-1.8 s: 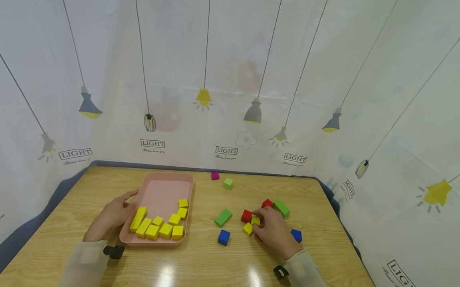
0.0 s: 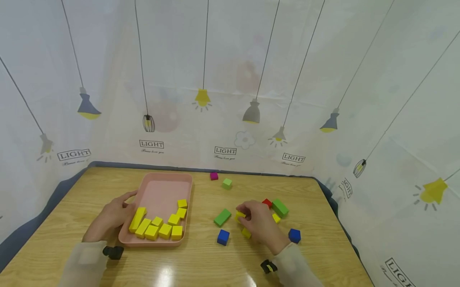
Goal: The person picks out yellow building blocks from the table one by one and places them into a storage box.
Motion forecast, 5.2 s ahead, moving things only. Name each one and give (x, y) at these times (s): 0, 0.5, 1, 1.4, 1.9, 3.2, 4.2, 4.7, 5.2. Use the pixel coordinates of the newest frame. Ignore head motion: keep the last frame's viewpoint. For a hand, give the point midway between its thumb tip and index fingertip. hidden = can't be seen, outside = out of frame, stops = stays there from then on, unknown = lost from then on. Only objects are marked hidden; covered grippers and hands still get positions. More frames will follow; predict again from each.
small flat yellow block: (240, 214) (218, 209) (196, 203) (179, 199) (160, 206) (163, 214) stops
right hand: (238, 211) (217, 206) (195, 200) (179, 197) (163, 204) (198, 206) (240, 226) (243, 228) (240, 226)

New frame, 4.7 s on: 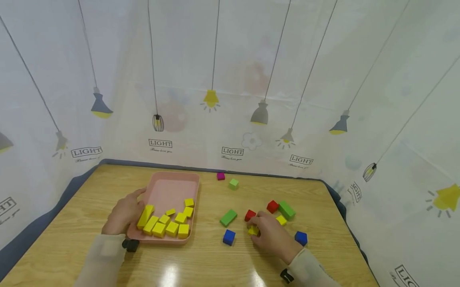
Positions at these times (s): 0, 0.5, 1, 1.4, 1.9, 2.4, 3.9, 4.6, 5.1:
yellow cube block: (253, 230) (251, 229) (243, 223) (232, 216) (213, 207) (193, 200) (179, 207) stops
right hand: (249, 229) (246, 227) (240, 221) (230, 214) (210, 205) (192, 201) (188, 200) (206, 200) (224, 201)

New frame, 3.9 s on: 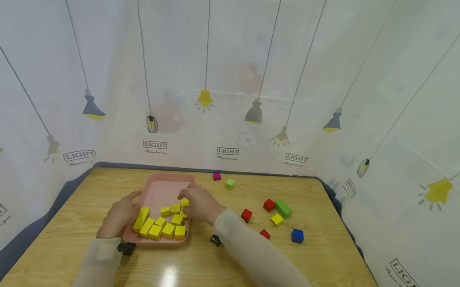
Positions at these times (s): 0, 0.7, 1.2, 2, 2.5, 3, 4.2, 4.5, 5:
yellow rectangular block: (277, 219) (277, 219) (277, 219) (277, 219) (277, 219) (275, 220) (266, 215) (261, 212) (242, 203)
right hand: (184, 201) (202, 201) (220, 201) (257, 211) (270, 216) (269, 216) (262, 211) (256, 208) (238, 200)

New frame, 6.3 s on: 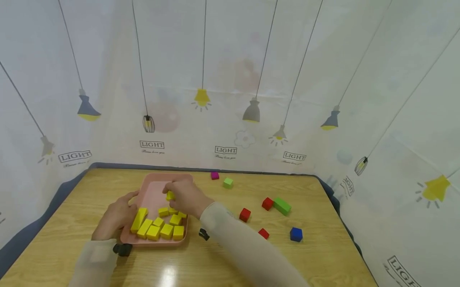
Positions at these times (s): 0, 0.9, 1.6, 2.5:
yellow rectangular block: (170, 195) (150, 208) (152, 214) (152, 214)
right hand: (171, 196) (152, 212) (161, 210) (200, 192)

